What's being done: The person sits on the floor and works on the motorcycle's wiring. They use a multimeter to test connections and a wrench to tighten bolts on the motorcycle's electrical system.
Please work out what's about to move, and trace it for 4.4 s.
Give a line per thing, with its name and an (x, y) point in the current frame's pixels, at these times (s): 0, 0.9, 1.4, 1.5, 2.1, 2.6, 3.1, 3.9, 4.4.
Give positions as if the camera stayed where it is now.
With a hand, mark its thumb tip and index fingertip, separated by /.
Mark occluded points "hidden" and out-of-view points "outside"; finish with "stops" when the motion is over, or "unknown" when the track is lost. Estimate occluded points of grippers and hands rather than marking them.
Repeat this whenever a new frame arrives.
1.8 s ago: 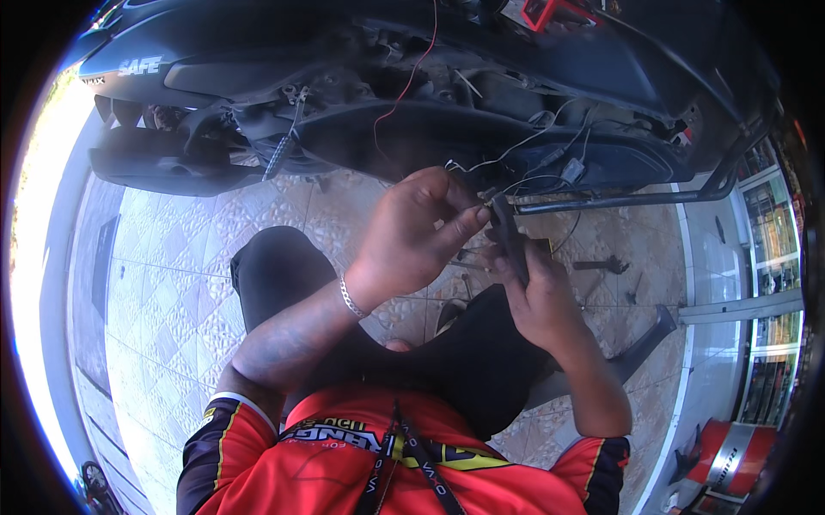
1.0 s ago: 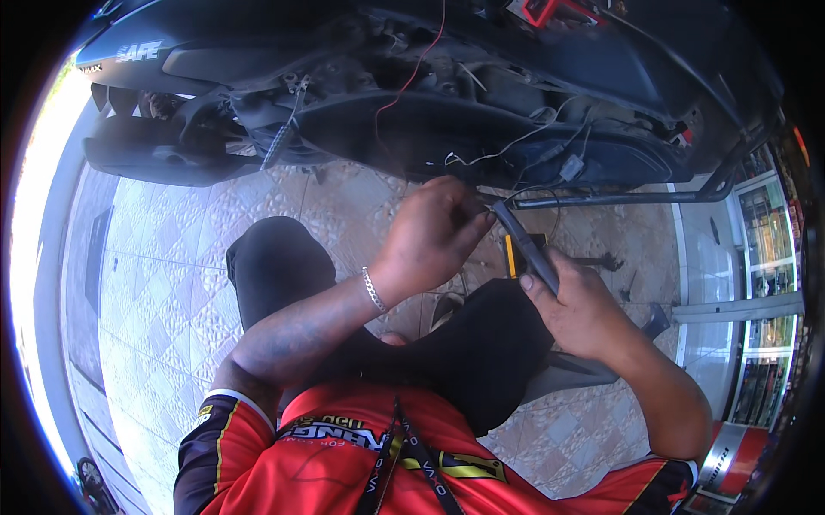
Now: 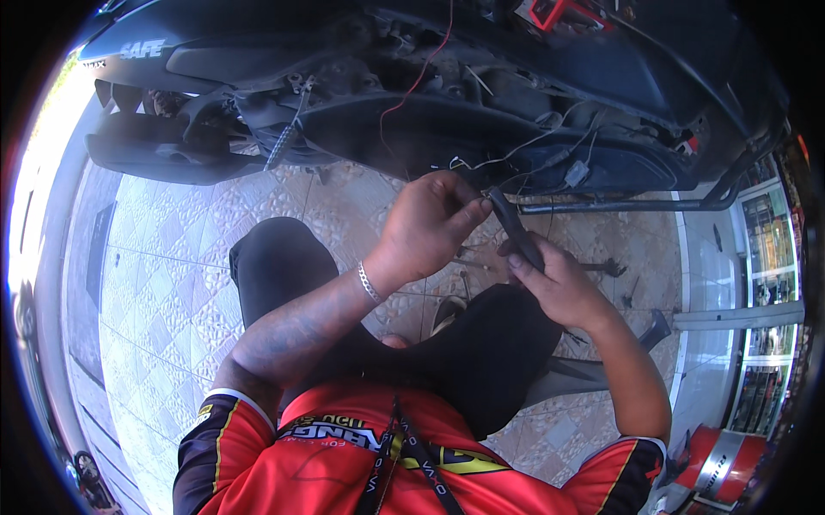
dark gray pliers: (517, 232) (537, 267) (531, 249) (530, 248) (530, 258) (533, 271) (540, 281) stops
black wire with brass ring terminal: (487, 196) (512, 209) (508, 223) (508, 223) (509, 240) (516, 254) (526, 268) stops
left hand: (484, 208)/(471, 214) (491, 225)/(479, 228) (498, 233)/(484, 236) (499, 234)/(484, 237) (507, 250)/(490, 251) (511, 267)/(499, 263) (520, 280)/(505, 277) stops
right hand: (513, 261)/(513, 256) (527, 314)/(520, 285) (526, 302)/(520, 263) (524, 297)/(520, 269) (527, 300)/(524, 278) (528, 300)/(530, 300) (522, 314)/(527, 296) (537, 304)/(524, 306) (537, 307)/(531, 305)

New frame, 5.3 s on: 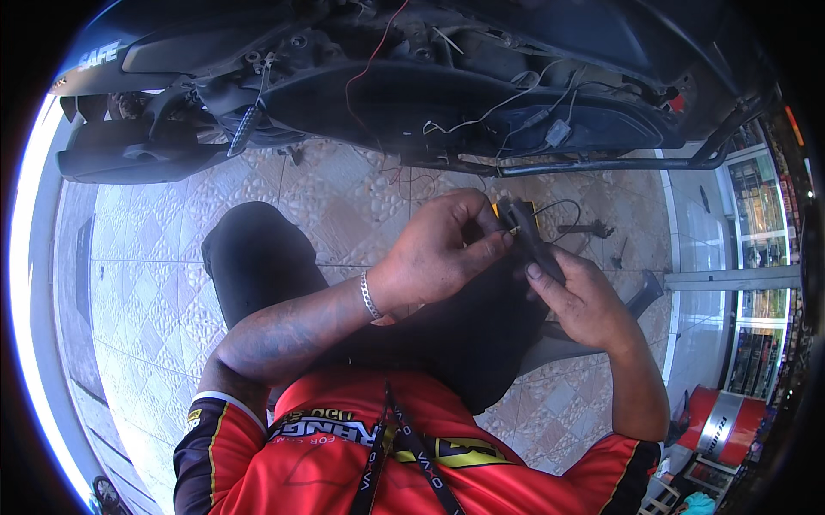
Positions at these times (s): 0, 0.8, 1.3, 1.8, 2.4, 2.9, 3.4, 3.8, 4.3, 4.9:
dark gray pliers: (535, 241) (535, 243) (534, 245) (524, 239) (559, 284) (548, 260) (522, 212) (509, 137) (513, 144) (527, 244)
black wire with brass ring terminal: (513, 230) (513, 233) (513, 234) (503, 230) (516, 218) (507, 217) (498, 229) (476, 166) (460, 144) (505, 227)
left hand: (503, 243)/(487, 242) (503, 244)/(490, 242) (505, 245)/(493, 244) (497, 240)/(484, 239) (496, 238)/(484, 239) (494, 233)/(482, 233) (498, 234)/(487, 232) (471, 183)/(459, 180) (458, 159)/(456, 152) (492, 239)/(488, 234)
right hand: (531, 268)/(525, 262) (533, 265)/(533, 261) (517, 274)/(529, 261) (513, 269)/(525, 259) (550, 297)/(550, 292) (514, 308)/(522, 306) (541, 230)/(546, 203) (471, 182)/(490, 173) (476, 168)/(476, 154) (521, 269)/(519, 271)

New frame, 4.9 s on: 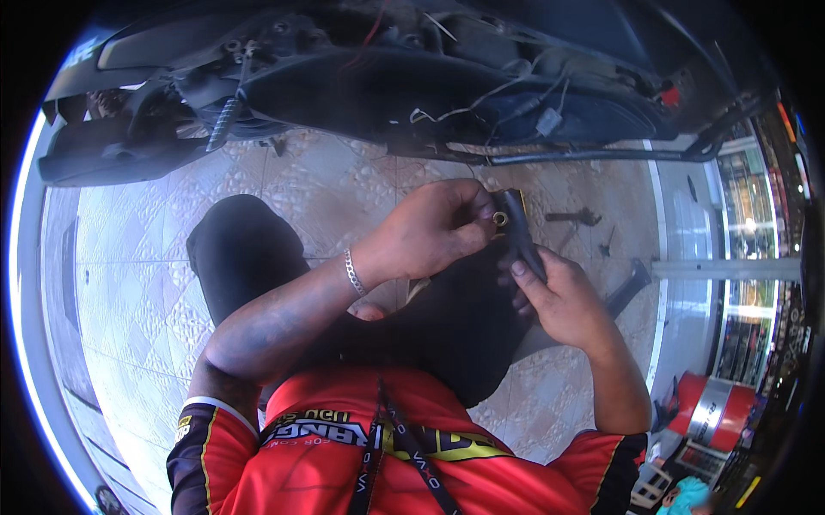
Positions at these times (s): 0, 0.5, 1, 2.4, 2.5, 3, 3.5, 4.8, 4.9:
dark gray pliers: (521, 237) (532, 272) (531, 281) (529, 284) (530, 289) (521, 293) (526, 296) (513, 324) (514, 324)
black wire with brass ring terminal: (499, 220) (515, 258) (516, 267) (514, 273) (515, 277) (510, 278) (520, 282) (510, 299) (510, 298)
left hand: (486, 233)/(481, 228) (500, 271)/(498, 264) (503, 280)/(499, 274) (501, 284)/(494, 281) (502, 287)/(498, 282) (496, 291)/(491, 285) (507, 293)/(503, 282) (495, 307)/(490, 298) (496, 307)/(491, 299)
right hand: (515, 263)/(512, 265) (528, 298)/(531, 294) (528, 309)/(533, 297) (523, 312)/(532, 299) (522, 314)/(530, 307) (495, 314)/(511, 329) (499, 305)/(505, 302) (501, 346)/(486, 339) (501, 345)/(485, 338)

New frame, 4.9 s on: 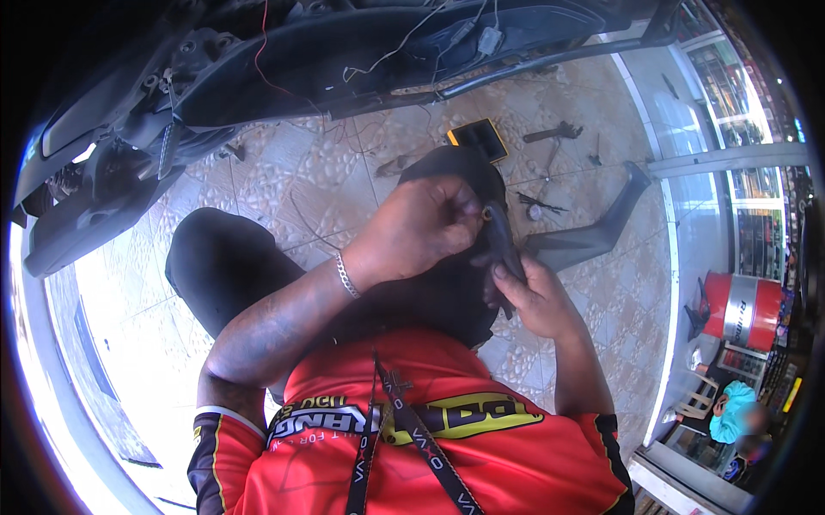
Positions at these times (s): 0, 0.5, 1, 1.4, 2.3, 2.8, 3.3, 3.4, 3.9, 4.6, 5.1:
dark gray pliers: (503, 242) (511, 229) (534, 221) (570, 266) hidden hidden hidden hidden hidden hidden hidden
black wire with brass ring terminal: (486, 214) (484, 203) (483, 206) (460, 201) (446, 193) (440, 182) (469, 189) (470, 186) (360, 230) (367, 233) (365, 226)
silver wrench: hidden hidden hidden hidden (404, 192) (404, 192) (383, 135) (376, 118) outside outside outside
left hand: (473, 227)/(466, 220) (474, 218)/(466, 213) (473, 218)/(466, 213) (450, 210)/(447, 200) (451, 198)/(436, 187) (449, 185)/(427, 181) (459, 203)/(454, 194) (459, 202)/(455, 191) (463, 201)/(459, 193) (467, 199)/(461, 196) (467, 201)/(466, 198)
right hand: (494, 267)/(477, 264) (505, 241)/(513, 228) (528, 236)/(503, 239) (560, 266)/(552, 271) (453, 205)/(455, 199) (420, 184)/(422, 175) (447, 187)/(450, 187) (466, 159)/(466, 161) outside outside outside

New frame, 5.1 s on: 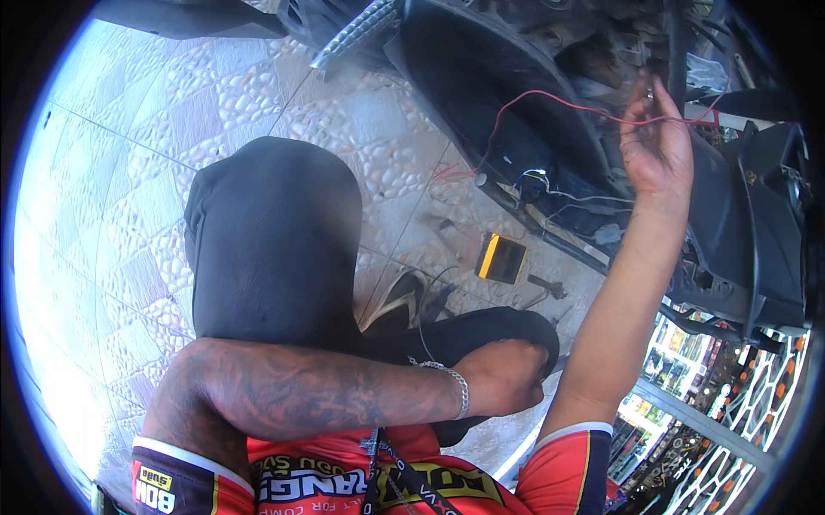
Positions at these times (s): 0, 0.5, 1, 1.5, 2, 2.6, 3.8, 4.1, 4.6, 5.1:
black wire with brass ring terminal: (420, 315) (419, 317) (421, 316) (416, 318) (403, 327) (520, 383) (523, 375) (521, 377) (527, 379) (419, 331)
silver wrench: (648, 90) (647, 117) hidden hidden hidden (477, 294) (585, 339) (586, 327) (670, 129) (671, 125)
left hand: (531, 390)/(526, 379) (530, 390)/(525, 376) (529, 387)/(523, 375) (524, 381)/(518, 369) (516, 377)/(512, 363) (506, 391)/(506, 378) (511, 384)/(509, 369) (511, 387)/(508, 372) (515, 388)/(514, 374) (522, 412)/(521, 397)
right hand: (660, 85)/(645, 75) (653, 93)/(644, 92) (645, 89)/(633, 89) (647, 92)/(649, 111) (651, 92)/(646, 103) (476, 286)/(471, 289) (604, 330)/(628, 334) (602, 317)/(594, 305) (681, 165)/(682, 165) (654, 128)/(652, 136)

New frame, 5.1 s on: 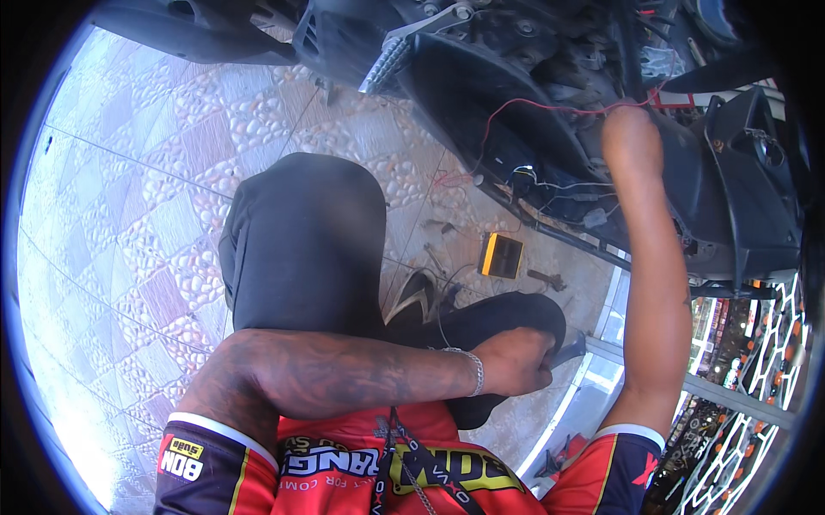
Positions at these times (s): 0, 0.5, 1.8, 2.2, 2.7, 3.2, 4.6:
black wire with brass ring terminal: (440, 315) (441, 320) (441, 313) (440, 320) (436, 321) (438, 318) (546, 339)
silver wrench: (634, 113) (634, 109) hidden hidden (630, 100) (628, 97) (621, 94)
left hand: (540, 375)/(537, 363) (543, 383)/(541, 372) (542, 374)/(536, 366) (537, 374)/(535, 362) (535, 368)/(531, 358) (535, 361)/(531, 352) (538, 349)/(532, 340)
right hand: (619, 118)/(618, 125) (629, 118)/(633, 123) (631, 121)/(630, 119) (633, 109)/(634, 118) (642, 117)/(641, 115) (638, 117)/(636, 120) (628, 117)/(629, 123)

